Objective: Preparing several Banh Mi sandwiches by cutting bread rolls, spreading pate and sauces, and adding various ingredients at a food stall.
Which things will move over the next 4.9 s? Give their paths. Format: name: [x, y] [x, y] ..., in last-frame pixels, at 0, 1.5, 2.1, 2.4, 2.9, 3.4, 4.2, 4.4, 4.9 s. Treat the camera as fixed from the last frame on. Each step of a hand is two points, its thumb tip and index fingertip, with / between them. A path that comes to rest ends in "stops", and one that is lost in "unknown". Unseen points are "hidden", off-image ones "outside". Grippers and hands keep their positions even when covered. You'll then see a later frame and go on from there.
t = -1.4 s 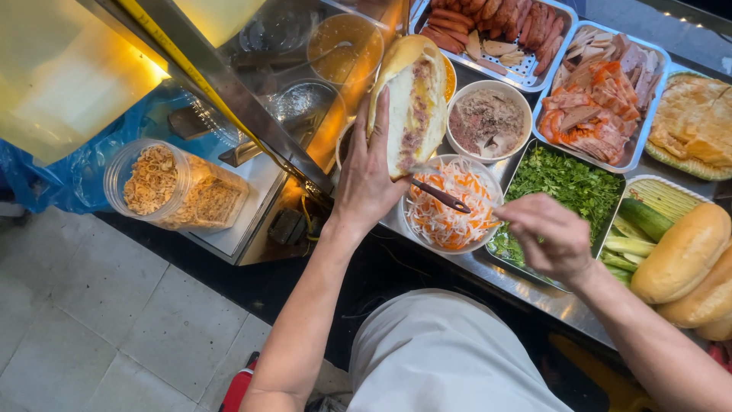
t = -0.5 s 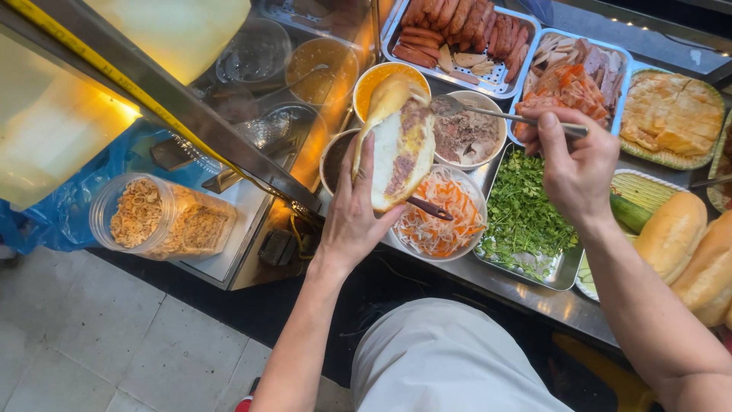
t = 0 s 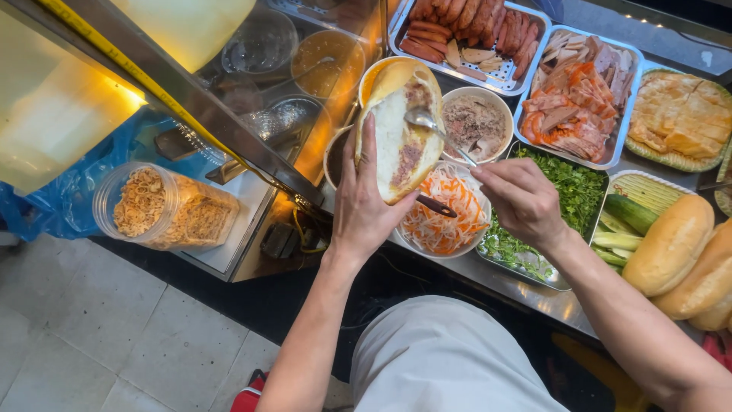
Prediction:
split bread roll with pate: [401, 130] [406, 146] [538, 185] [661, 296] outside outside outside outside outside
metal pate spoon: [450, 141] [525, 111] [509, 135] [503, 146] stops
left hand: [418, 193]/[362, 114] [431, 211]/[369, 148] [523, 250]/[507, 162] [613, 332]/[636, 260] outside outside outside/[721, 267] outside outside
right hand: [482, 182]/[477, 170] [548, 124]/[540, 115] [643, 207]/[645, 190] outside outside outside outside outside outside

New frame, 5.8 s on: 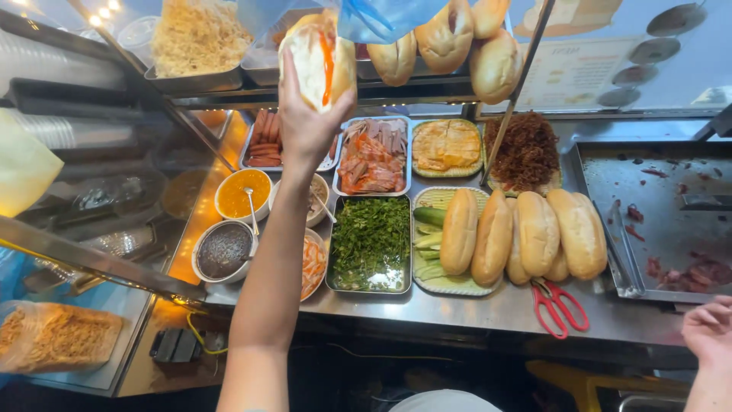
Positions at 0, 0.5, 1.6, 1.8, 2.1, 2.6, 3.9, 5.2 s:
split bread roll with pate: [317, 63] [330, 41] [312, 68] hidden hidden hidden hidden hidden
split bread roll: [459, 231] [459, 231] [507, 255] [479, 260] [447, 273] [325, 278] [200, 262] [195, 226]
metal butter spoon: [252, 209] [252, 209] [252, 209] [252, 209] [252, 209] [252, 209] [255, 179] [213, 212]
left hand: [351, 94]/[280, 46] [361, 60]/[329, 23] [499, 269]/[488, 237] [453, 266]/[448, 235] [443, 293]/[439, 269] [299, 294]/[289, 270] [223, 277]/[164, 266] [223, 251]/[153, 227]
right hand: [728, 302]/outside outside [502, 259]/[534, 226] [497, 254]/[507, 219] [464, 274]/[451, 253] [338, 294]/[340, 237] [256, 183]/[254, 176] [240, 222]/[231, 219]

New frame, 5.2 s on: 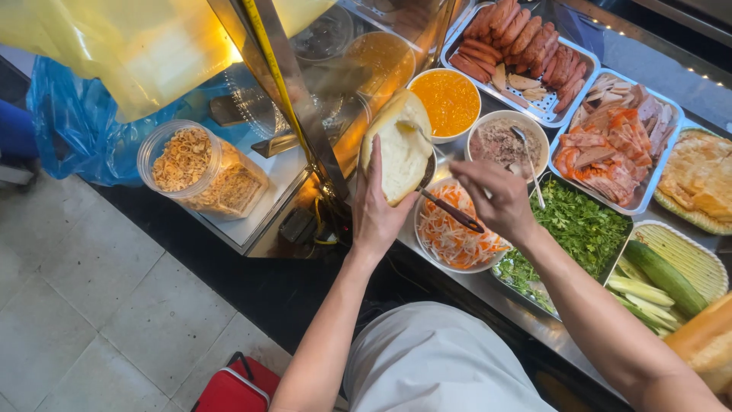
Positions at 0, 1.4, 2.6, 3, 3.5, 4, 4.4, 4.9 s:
split bread roll: [398, 147] [404, 157] [413, 159] [406, 162] [409, 162] [410, 164] [416, 163] [418, 161]
metal pate spoon: [530, 164] [530, 164] hidden [508, 143] [511, 144] [514, 145] [521, 142] [530, 140]
metal butter spoon: [430, 143] [467, 109] [473, 121] stops
left hand: [417, 196]/[372, 136] [419, 210]/[377, 142] [425, 205]/[386, 147] [419, 207]/[380, 151] [420, 207]/[383, 150] [421, 208]/[384, 151] [426, 209]/[388, 151] [428, 204]/[394, 146]
right hand: [460, 179]/[449, 167] [465, 136]/[467, 118] [510, 124]/[510, 131] [521, 126]/[511, 136] [512, 149]/[503, 153] [529, 137]/[512, 144] [529, 116]/[523, 125] [547, 134]/[531, 135]

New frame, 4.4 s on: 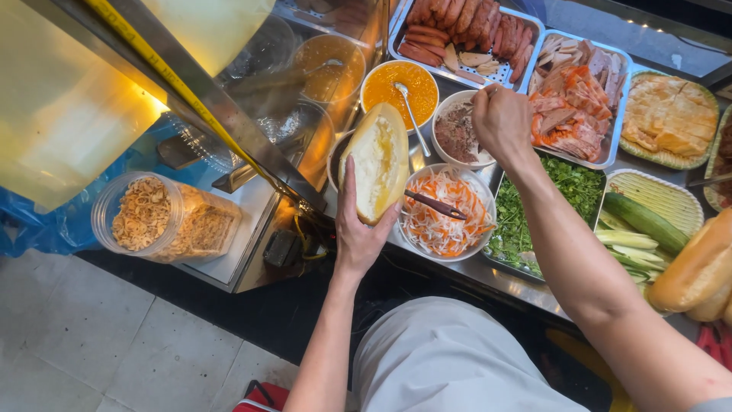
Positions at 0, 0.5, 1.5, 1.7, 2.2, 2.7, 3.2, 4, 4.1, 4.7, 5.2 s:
split bread roll: [376, 161] [378, 159] [397, 141] [392, 148] [389, 150] [372, 130] [379, 127] [419, 137] [413, 135] [393, 146] [506, 181]
metal pate spoon: [479, 117] [487, 112] [474, 134] [474, 111] [469, 113] [411, 183] [442, 177] [484, 144] [476, 169] [517, 136] [566, 162]
left hand: [396, 206]/[346, 156] [398, 200]/[350, 149] [413, 200]/[364, 133] [409, 207]/[361, 139] [406, 209]/[355, 141] [394, 187]/[334, 125] [395, 191]/[348, 129] [433, 198]/[386, 133] [436, 192]/[382, 133] [423, 206]/[351, 148] [509, 251]/[466, 165]
right hand: [481, 89]/[478, 99] [502, 103]/[488, 108] [503, 137]/[488, 130] [499, 115]/[486, 106] [494, 118]/[480, 110] [445, 217]/[434, 203] [477, 180]/[462, 174] [507, 174]/[496, 162] [495, 204]/[487, 193] [533, 153]/[524, 144] [614, 211]/[622, 196]

